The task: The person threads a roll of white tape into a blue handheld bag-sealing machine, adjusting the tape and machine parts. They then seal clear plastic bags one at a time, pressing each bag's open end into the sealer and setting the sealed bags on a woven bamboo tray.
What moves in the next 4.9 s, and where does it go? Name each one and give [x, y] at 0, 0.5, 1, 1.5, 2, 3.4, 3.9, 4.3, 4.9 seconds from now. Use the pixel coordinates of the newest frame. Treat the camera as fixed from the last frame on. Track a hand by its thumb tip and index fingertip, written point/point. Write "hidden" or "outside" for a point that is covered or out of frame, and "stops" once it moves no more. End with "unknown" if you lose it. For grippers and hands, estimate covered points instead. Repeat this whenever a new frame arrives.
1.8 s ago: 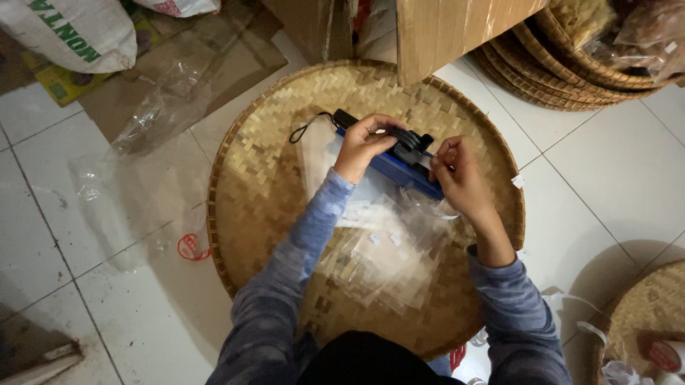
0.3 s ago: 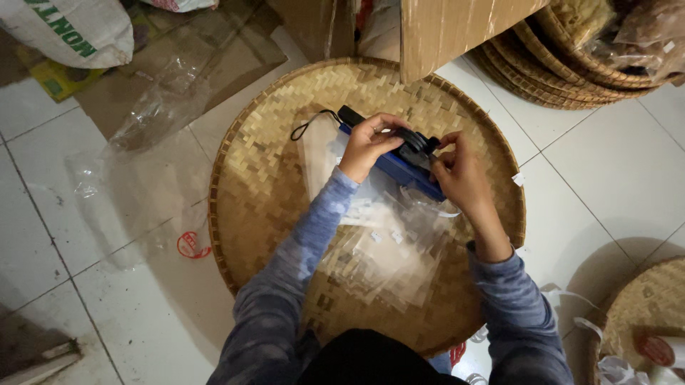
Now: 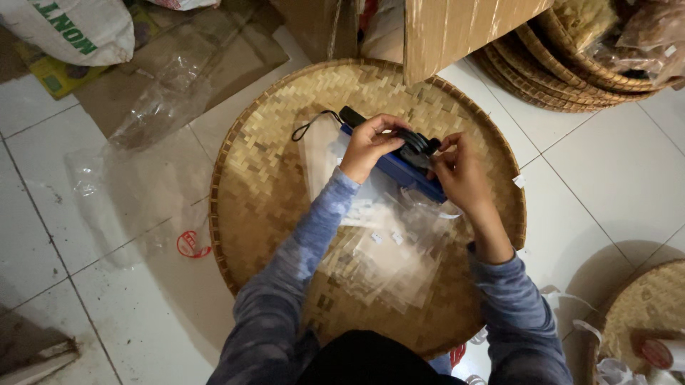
white tape strip: [431, 159] [428, 165] [429, 173] [432, 173] [428, 178] [431, 178] [428, 175] [429, 173] hidden
left hand: [400, 142]/[403, 127] [391, 143]/[397, 130] [392, 149]/[393, 136] [380, 142]/[388, 134] [379, 145]/[385, 135] [384, 148]/[392, 138] [387, 147]/[394, 137] stops
right hand: [435, 158]/[444, 148] [435, 164]/[437, 159] [438, 169]/[443, 162] [440, 166]/[445, 158] [437, 172]/[443, 162] [428, 186]/[429, 169] [424, 193]/[424, 179] [431, 193]/[435, 175] [427, 176]/[427, 168]

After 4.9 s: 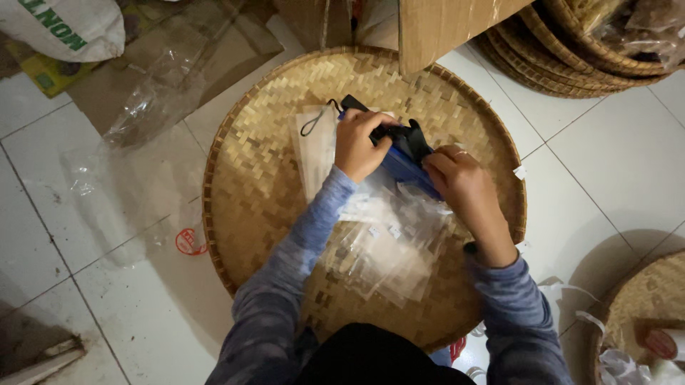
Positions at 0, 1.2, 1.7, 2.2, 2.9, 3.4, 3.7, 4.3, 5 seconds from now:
blue and black handheld tape machine: [400, 154] [403, 151] [406, 152] [411, 152] [424, 153] [427, 160] stops
white tape strip: hidden hidden [439, 143] [443, 142] [460, 149] [471, 154] [478, 157] stops
left hand: [388, 135]/[395, 124] [400, 133]/[397, 120] [405, 134]/[391, 128] [406, 146]/[397, 131] [419, 177]/[411, 163] [416, 198]/[423, 173] [414, 181]/[411, 180] [406, 186]/[405, 182] [404, 181]/[418, 170]
right hand: [429, 168]/[429, 160] [441, 157]/[436, 150] [444, 157]/[440, 147] [443, 154]/[445, 146] [462, 160]/[464, 141] [475, 164]/[476, 145] [473, 168]/[466, 150] [473, 169]/[470, 147] [472, 162]/[474, 144]

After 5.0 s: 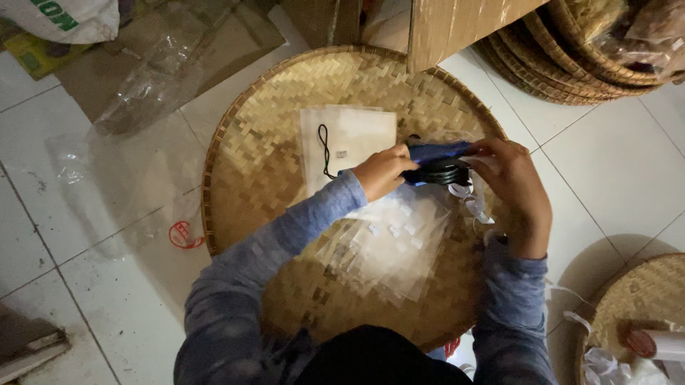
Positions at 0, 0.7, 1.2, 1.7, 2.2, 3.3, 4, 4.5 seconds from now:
blue and black handheld tape machine: [424, 161] [427, 159] [424, 159] [420, 154] [416, 147] [420, 147] stops
white tape strip: [473, 159] [481, 156] [486, 168] [484, 158] [483, 148] hidden hidden hidden
left hand: [401, 180]/[415, 169] [421, 173]/[409, 162] [422, 201]/[411, 182] [437, 186]/[416, 153] [429, 163]/[411, 144] [422, 163]/[415, 157] [421, 165]/[420, 158] [422, 155]/[422, 154]
right hand: [470, 163]/[472, 146] [477, 170]/[474, 137] [459, 179]/[465, 149] [448, 175]/[455, 146] [474, 162]/[480, 138] [465, 149]/[468, 130] [462, 171]/[468, 126] [444, 167]/[454, 136]

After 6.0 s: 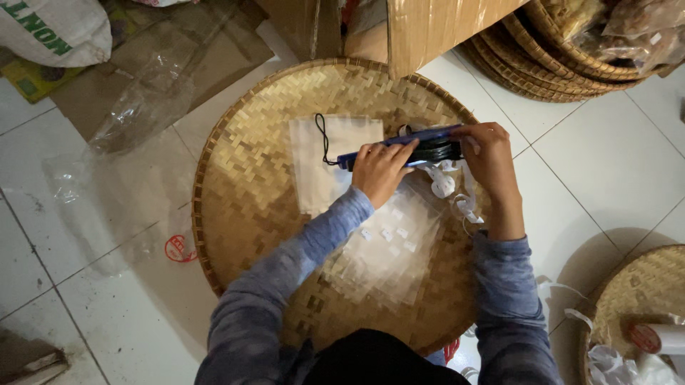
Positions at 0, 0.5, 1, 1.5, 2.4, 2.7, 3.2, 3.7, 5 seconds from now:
left hand: [410, 169]/[415, 139] [413, 156]/[419, 137] [422, 147]/[409, 143] [418, 189]/[414, 160] [419, 185]/[418, 152] [418, 179]/[423, 153] [424, 170]/[418, 157] [415, 158]/[414, 160] [387, 164]/[395, 158]
right hand: [463, 138]/[455, 130] [460, 143]/[456, 131] [458, 158]/[462, 118] [446, 152]/[448, 124] [447, 151]/[450, 121] [447, 153]/[446, 126] [448, 150]/[448, 122] [446, 153]/[444, 124] [436, 159]/[432, 132]

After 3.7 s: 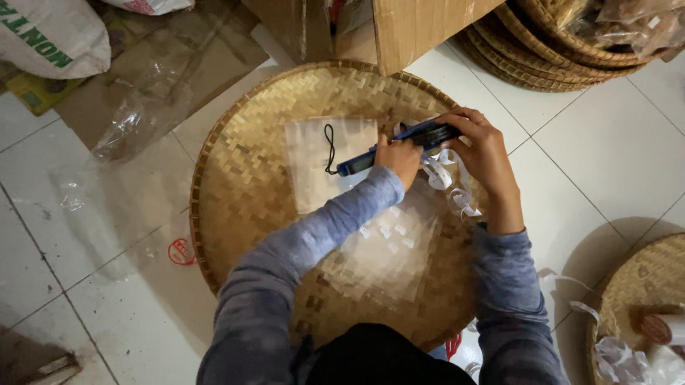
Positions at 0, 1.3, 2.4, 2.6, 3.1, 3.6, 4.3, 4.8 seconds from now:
white tape strip: hidden hidden hidden hidden hidden [392, 149] [369, 155] [380, 152]
left hand: [415, 155]/[414, 156] [387, 161]/[396, 155] [390, 172]/[394, 156] [393, 171]/[394, 150] [389, 165]/[386, 153] [384, 156]/[376, 155] [337, 170]/[331, 169] [367, 165]/[359, 162]
right hand: [444, 148]/[441, 119] [435, 154]/[430, 128] [438, 153]/[432, 126] [437, 154]/[431, 126] [436, 154]/[429, 126] [433, 146]/[433, 120] [434, 146]/[432, 121] [446, 134]/[439, 116]

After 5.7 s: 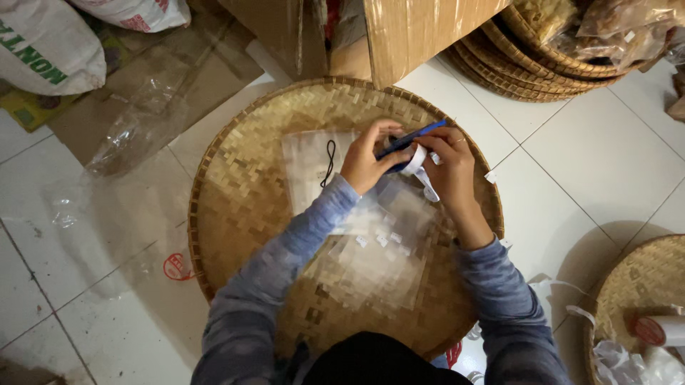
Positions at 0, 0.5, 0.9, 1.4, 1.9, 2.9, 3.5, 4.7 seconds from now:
blue and black handheld tape machine: [401, 147] [408, 150] [405, 155] [420, 135] [453, 130] [439, 121] [428, 124] [410, 169]
white tape strip: [416, 161] [422, 153] [430, 153] [430, 190] [457, 210] [446, 215] [440, 214] [443, 189]
left hand: [411, 154]/[397, 124] [401, 180]/[382, 142] [397, 184]/[368, 163] [412, 185]/[393, 151] [444, 209]/[407, 148] [445, 203]/[394, 143] [431, 202]/[387, 147] [409, 186]/[394, 185]
right hand: [418, 149]/[419, 138] [427, 147]/[431, 141] [433, 144]/[434, 136] [439, 192]/[425, 186] [447, 238]/[447, 218] [477, 202]/[486, 204] [442, 198]/[442, 190] [444, 175]/[443, 166]

